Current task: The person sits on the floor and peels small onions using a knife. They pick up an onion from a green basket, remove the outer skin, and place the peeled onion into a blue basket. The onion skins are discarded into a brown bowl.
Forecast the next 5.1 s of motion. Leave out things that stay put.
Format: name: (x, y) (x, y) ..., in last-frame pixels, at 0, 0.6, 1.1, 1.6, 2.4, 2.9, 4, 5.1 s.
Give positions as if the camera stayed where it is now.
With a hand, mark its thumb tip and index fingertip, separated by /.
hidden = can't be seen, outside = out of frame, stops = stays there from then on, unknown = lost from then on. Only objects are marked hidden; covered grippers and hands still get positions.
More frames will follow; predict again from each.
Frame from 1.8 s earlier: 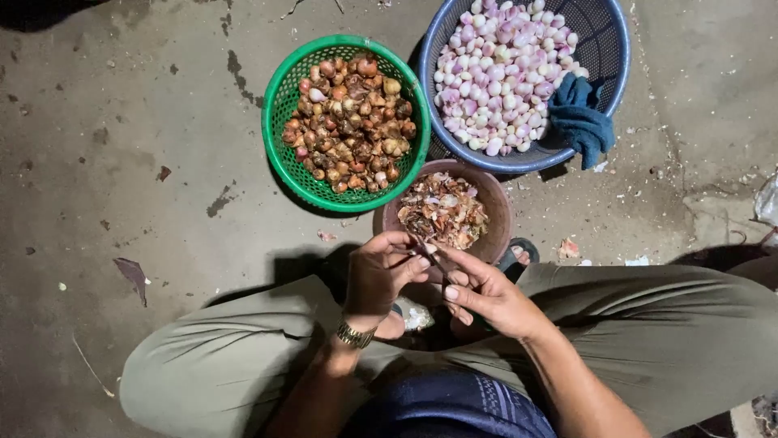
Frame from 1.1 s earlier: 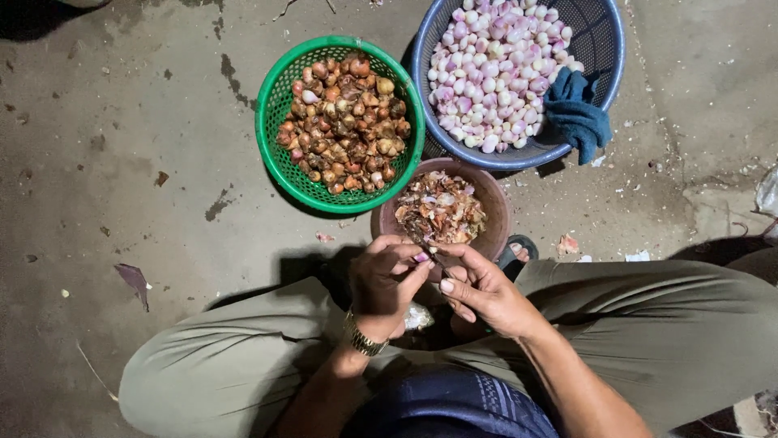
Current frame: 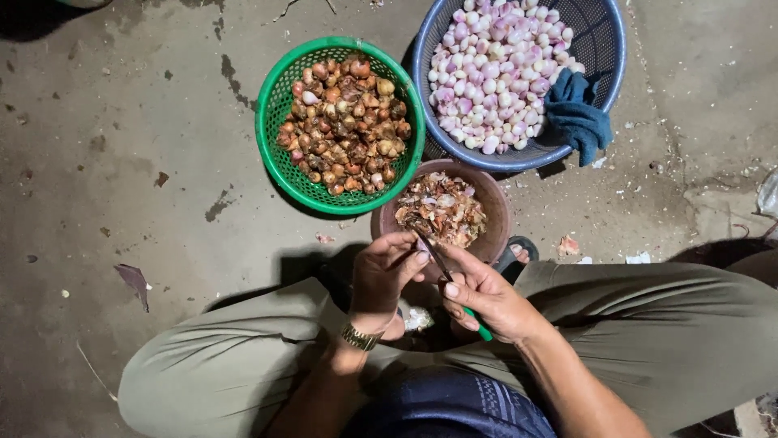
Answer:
green-handled knife: (447, 276) (450, 268) (454, 262) (451, 269) (445, 268) (456, 259) (450, 272) (461, 263)
right hand: (448, 288)/(437, 242) (448, 274)/(438, 239) (453, 270)/(446, 230) (453, 280)/(443, 242) (447, 277)/(434, 244) (453, 266)/(447, 228) (452, 282)/(440, 239) (459, 276)/(452, 228)

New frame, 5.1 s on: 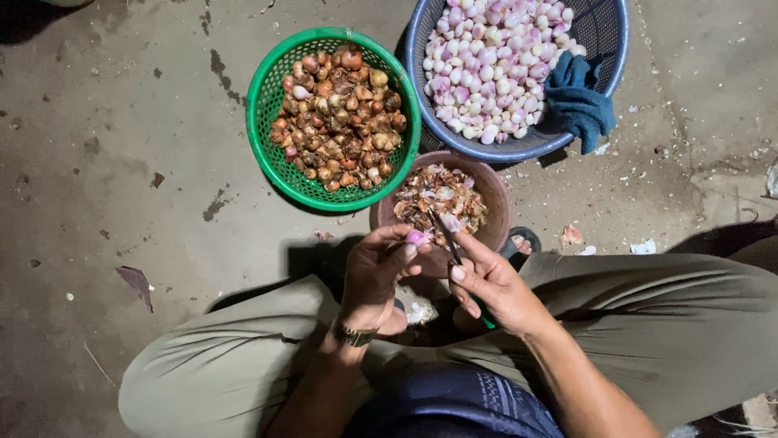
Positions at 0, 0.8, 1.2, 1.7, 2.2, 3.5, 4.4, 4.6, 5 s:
green-handled knife: (457, 260) (455, 255) (443, 268) (445, 266) (445, 268) (455, 257) (467, 228) (458, 230) (451, 247)
left hand: (412, 246)/(408, 230) (419, 247)/(410, 234) (425, 246)/(413, 229) (430, 251)/(419, 238) (426, 248)/(414, 240) (419, 247)/(413, 234) (346, 156)/(341, 148) (360, 155)/(353, 137) (347, 159)/(336, 145)
right hand: (455, 273)/(447, 225) (454, 264)/(446, 225) (443, 283)/(433, 234) (446, 273)/(432, 233) (442, 285)/(430, 234) (453, 260)/(448, 220) (450, 265)/(457, 219) (444, 249)/(455, 232) (436, 270)/(443, 225)

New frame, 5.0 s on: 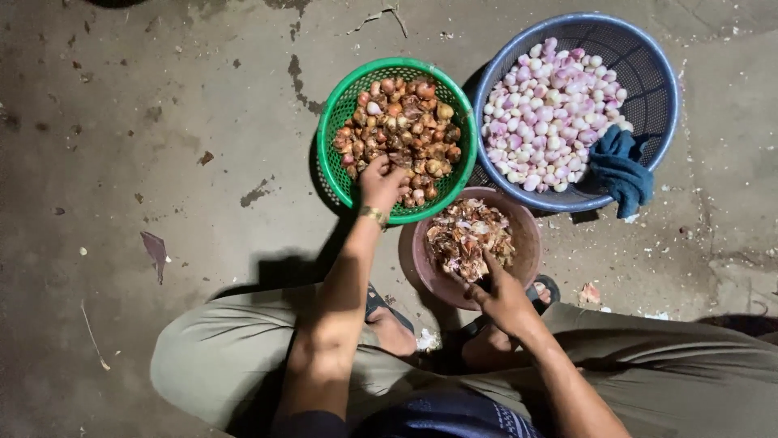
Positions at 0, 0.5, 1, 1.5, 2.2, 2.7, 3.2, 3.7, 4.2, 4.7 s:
green-handled knife: (486, 275) (490, 266) (505, 263) (508, 268) (502, 267) (500, 265) (506, 264) (489, 243) (512, 295) (497, 294)
larger round onion: (400, 170) (426, 211) (463, 273) (473, 269) (474, 283) (468, 277) (419, 237) (418, 233) (465, 262) (466, 261)
left hand: (399, 173)/(390, 159) (425, 216)/(423, 200) (457, 259)/(454, 264) (480, 281)/(486, 257) (481, 298)/(488, 276) (471, 286)/(471, 264) (416, 240)/(421, 225) (413, 238)/(410, 221) (470, 277)/(464, 248) (474, 283)/(467, 256)
right hand: (468, 294)/(481, 253) (476, 279)/(490, 229) (475, 285)/(499, 230) (488, 267)/(507, 230) (486, 293)/(496, 231) (493, 286)/(506, 232) (498, 277)/(504, 231) (481, 247)/(492, 196) (521, 306)/(504, 261) (506, 312)/(494, 261)

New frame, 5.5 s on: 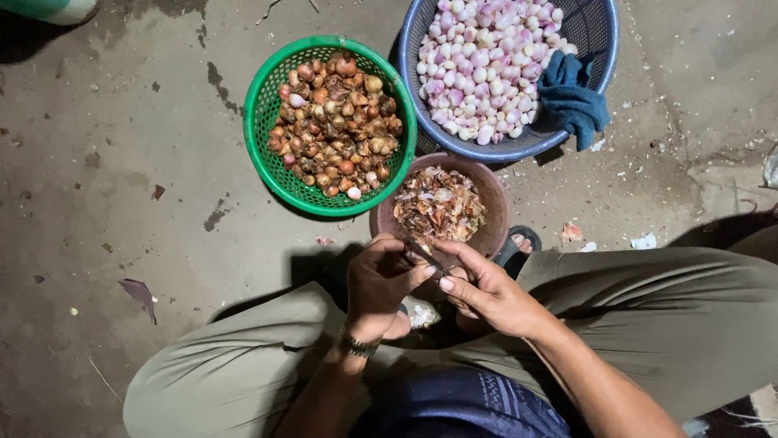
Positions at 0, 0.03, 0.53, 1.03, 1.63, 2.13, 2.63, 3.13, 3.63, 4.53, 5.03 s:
green-handled knife: (438, 266) (438, 267) (439, 263) (441, 263) (452, 260) (461, 248) (452, 248) (437, 266) (443, 261) (455, 247) (448, 263)
larger round onion: (413, 255) (413, 256) (416, 253) (419, 253) (423, 247) (415, 249) (408, 236) (410, 246) (419, 253) (411, 241) (413, 243)
left hand: (437, 269)/(415, 259) (438, 269)/(416, 259) (436, 260)/(414, 252) (428, 267)/(414, 263) (426, 255)/(421, 236) (416, 254)/(413, 233) (400, 241)/(400, 227) (426, 257)/(401, 246) (439, 257)/(415, 250) (415, 249)/(413, 222) (423, 255)/(411, 233)
right hand: (447, 281)/(429, 244) (446, 281)/(428, 244) (443, 276)/(431, 249) (444, 274)/(435, 252) (454, 263)/(443, 243) (466, 247)/(456, 227) (460, 254)/(443, 222) (443, 283)/(426, 235) (445, 273)/(424, 240) (459, 251)/(447, 224) (452, 265)/(435, 236)

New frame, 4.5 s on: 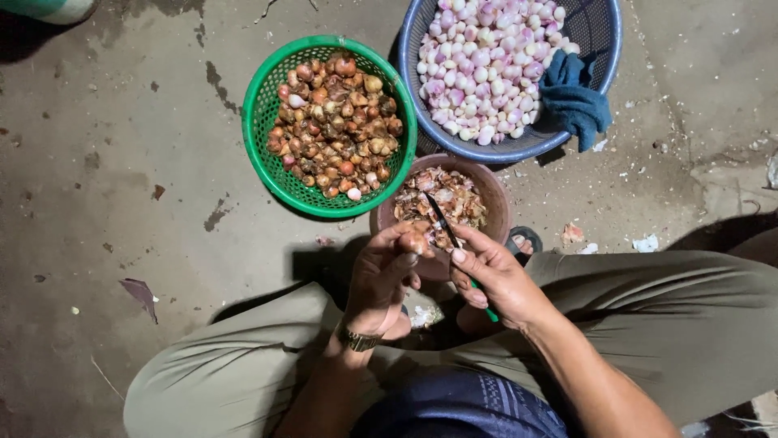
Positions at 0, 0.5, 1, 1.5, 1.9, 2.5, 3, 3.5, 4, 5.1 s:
green-handled knife: (457, 248) (450, 264) (450, 266) (441, 266) (445, 269) (454, 255) (445, 273) (453, 247) (434, 267) (489, 238)
larger round onion: (412, 242) (414, 245) (411, 242) (416, 253) (422, 251) (416, 243) (416, 243) (407, 237) (410, 236) (395, 234)
left hand: (416, 250)/(414, 223) (424, 256)/(412, 234) (415, 248)/(404, 228) (431, 257)/(413, 249) (435, 258)/(422, 246) (404, 248)/(407, 230) (410, 251)/(406, 232) (397, 245)/(399, 224) (414, 253)/(402, 224) (398, 249)/(388, 222)
right hand: (460, 253)/(449, 225) (453, 267)/(437, 237) (452, 272)/(436, 231) (442, 279)/(429, 244) (446, 271)/(438, 245) (455, 257)/(444, 228) (446, 282)/(435, 227) (456, 250)/(441, 219) (447, 276)/(432, 227) (466, 249)/(458, 250)

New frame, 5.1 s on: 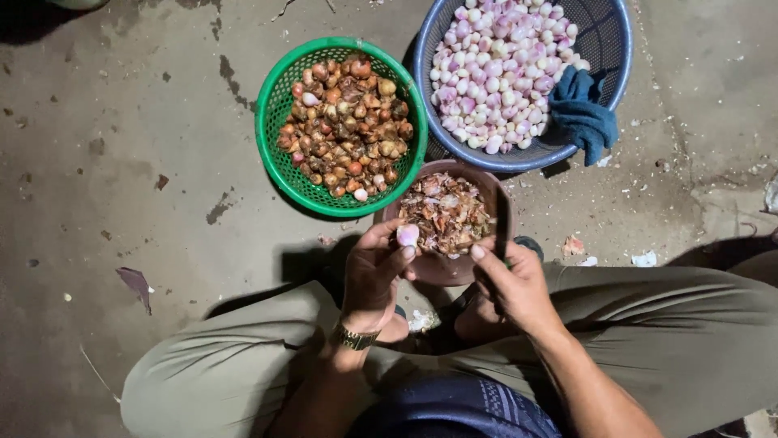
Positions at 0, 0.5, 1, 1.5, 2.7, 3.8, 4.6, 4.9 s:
green-handled knife: (502, 243) (458, 262) (461, 262) (462, 259) (458, 264) (451, 267) (457, 271) (461, 262)
larger round onion: (407, 235) (418, 241) (431, 247) (431, 248) (427, 249) (418, 247) (426, 249) (431, 248)
left hand: (411, 250)/(401, 222) (421, 258)/(413, 231) (430, 263)/(424, 242) (422, 255)/(424, 233) (426, 258)/(418, 236) (424, 253)/(409, 238) (429, 261)/(420, 239) (433, 255)/(424, 234)
right hand: (479, 253)/(470, 253) (460, 269)/(444, 228) (470, 264)/(448, 234) (469, 263)/(453, 232) (463, 270)/(445, 234) (453, 280)/(436, 243) (459, 283)/(446, 236) (465, 270)/(449, 233)

